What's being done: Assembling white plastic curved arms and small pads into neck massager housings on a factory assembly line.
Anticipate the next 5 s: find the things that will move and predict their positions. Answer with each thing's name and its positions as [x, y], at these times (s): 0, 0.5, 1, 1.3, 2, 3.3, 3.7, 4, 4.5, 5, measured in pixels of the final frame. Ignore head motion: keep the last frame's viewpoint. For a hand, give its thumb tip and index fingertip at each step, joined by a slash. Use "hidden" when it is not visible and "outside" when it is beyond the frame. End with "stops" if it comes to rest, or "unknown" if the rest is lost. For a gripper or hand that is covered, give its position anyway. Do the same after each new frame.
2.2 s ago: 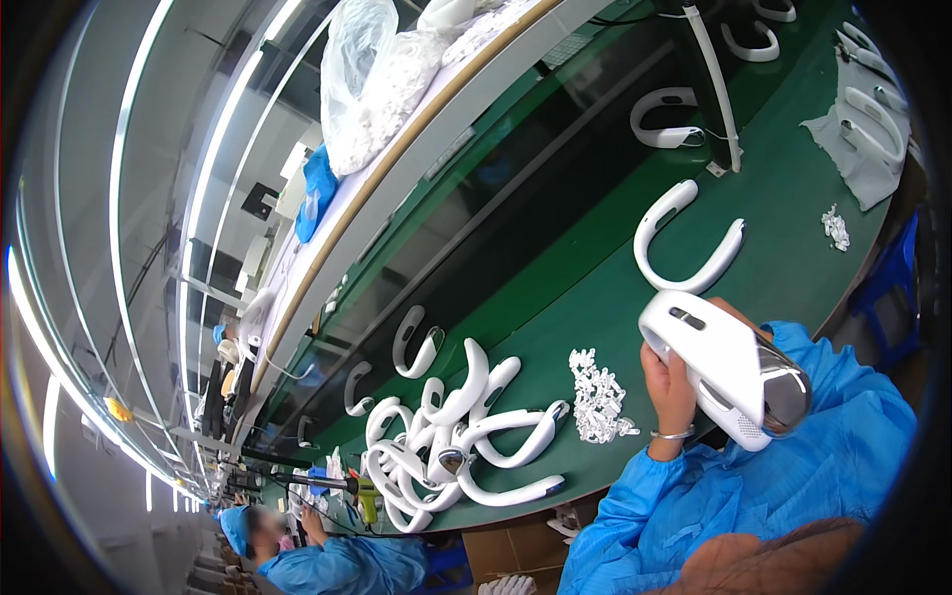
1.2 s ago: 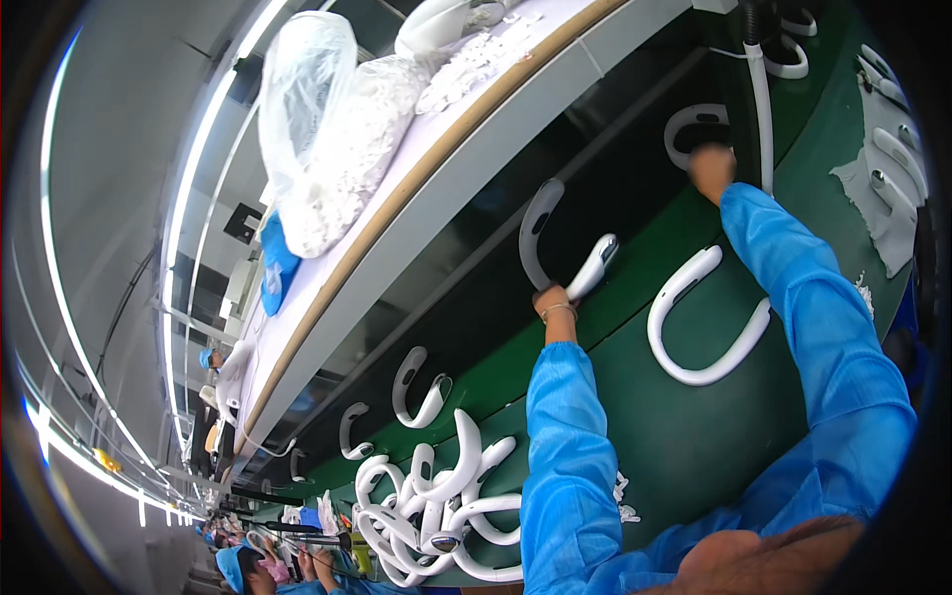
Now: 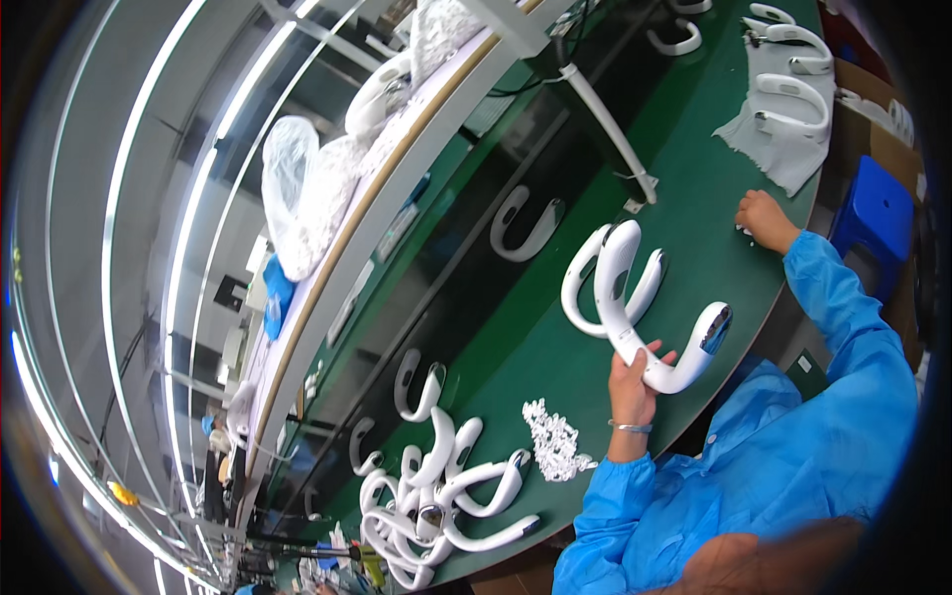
white neck massager: [654, 320] [604, 358] [597, 327] [619, 355] [631, 388] [639, 390] [642, 391] [644, 403] [633, 411] [524, 483]
small white pad: hidden [703, 249] [648, 331] [648, 353] [650, 375] hidden hidden hidden hidden hidden
left hand: [643, 354]/[638, 342] [640, 361]/[642, 350] [633, 366]/[646, 353] [637, 363]/[631, 347] [645, 383]/[641, 363] [654, 385]/[645, 368] [656, 388]/[633, 366] [660, 391]/[634, 367] [644, 407]/[643, 393] [556, 476]/[551, 462]
right hand: [750, 230]/[749, 228] [711, 253]/[708, 252] [658, 326]/[656, 333] [660, 352]/[658, 355] [658, 377]/[641, 375] [642, 356]/[632, 352] [634, 359]/[628, 342] [634, 364]/[629, 343] [620, 369]/[609, 356] [574, 428]/[566, 424]

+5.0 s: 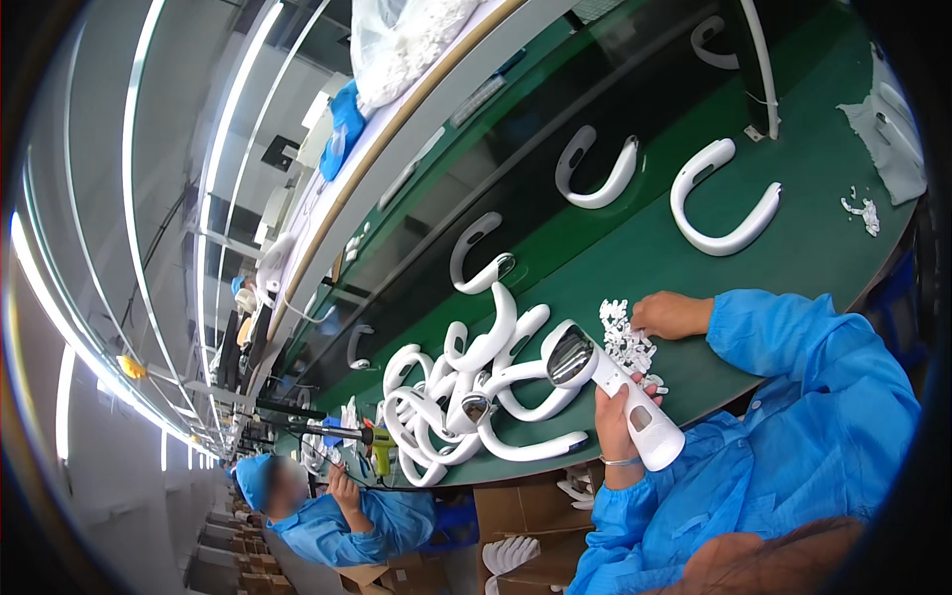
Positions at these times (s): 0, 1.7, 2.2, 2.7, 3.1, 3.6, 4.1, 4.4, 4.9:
white neck massager: [613, 390] [702, 321] [710, 327] [717, 353] [687, 350] [623, 238] [625, 116] [684, 54] [684, 54]
white neck massager: [597, 168] [597, 168] [597, 168] [597, 168] [597, 168] [597, 168] [687, 98] [698, 80] [764, 187]
white neck massager: [482, 329] [482, 329] [482, 329] [482, 329] [482, 329] [482, 329] [482, 329] [519, 284] [527, 278]
left hand: [626, 390]/[621, 372] [695, 341]/[689, 316] [684, 336]/[685, 317] [694, 348]/[692, 329] [694, 331]/[697, 316] [652, 244]/[657, 247] [608, 143]/[609, 145] [568, 264]/[540, 258] [545, 333]/[531, 323]
right hand: [648, 341]/[641, 334] [691, 329]/[687, 331] [696, 340]/[684, 314] [703, 331]/[686, 304] [707, 326]/[696, 305] [692, 192]/[686, 167] [700, 134]/[694, 121] [705, 111]/[704, 100] [792, 250]/[790, 232]

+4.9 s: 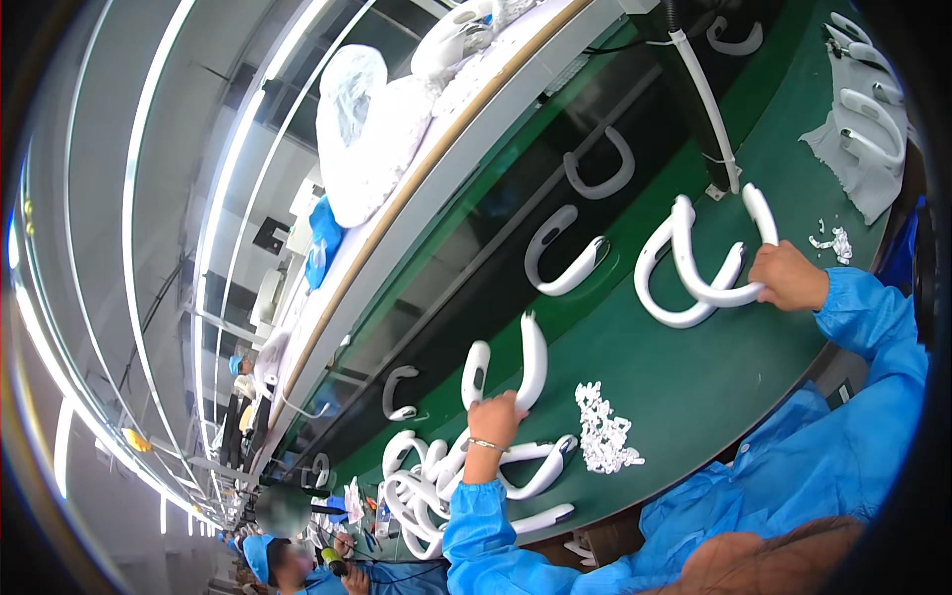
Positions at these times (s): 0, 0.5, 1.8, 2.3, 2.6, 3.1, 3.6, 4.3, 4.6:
white neck massager: [724, 253] [750, 236] stops
white neck massager: [504, 372] [607, 317] [632, 344] stops
white neck massager: [565, 250] [565, 250] [688, 261] [702, 249] stops
white neck massager: [399, 393] [399, 393] [431, 348] [624, 365] [718, 355] [729, 366] [740, 356] [745, 378] [756, 425]
small white pad: hidden hidden hidden hidden hidden [793, 345] [771, 365] [736, 393] [729, 422]
left hand: [527, 417]/[513, 409] [613, 381]/[613, 372] [441, 370]/[433, 370] [618, 444]/[620, 426] [724, 449]/[735, 423] [731, 428]/[708, 409] [696, 383]/[696, 388] [724, 423]/[735, 408] [732, 434]/[727, 403]
right hand: [760, 305]/[756, 288] [628, 279]/[610, 257] [731, 307]/[716, 288] [822, 232]/[814, 217] [826, 237]/[825, 236] [799, 351]/[795, 347] [769, 346]/[752, 347] [746, 398]/[739, 397] [742, 428]/[735, 417]

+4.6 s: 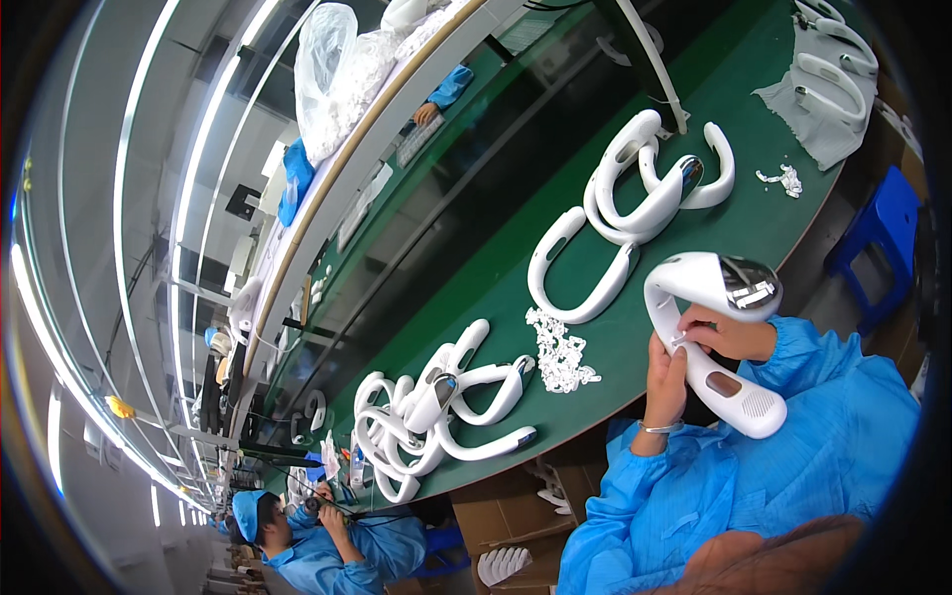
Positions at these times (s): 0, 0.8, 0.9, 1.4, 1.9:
white neck massager: [704, 335] [724, 358] [724, 358] [688, 377] [572, 421]
left hand: [684, 353]/[677, 324] [686, 352]/[670, 322] [686, 353]/[669, 323] [669, 361]/[658, 339] [593, 408]/[582, 395]
right hand: [693, 344]/[684, 333] [684, 359]/[676, 346] [682, 360]/[674, 347] [669, 368]/[659, 355] [600, 375]/[601, 366]

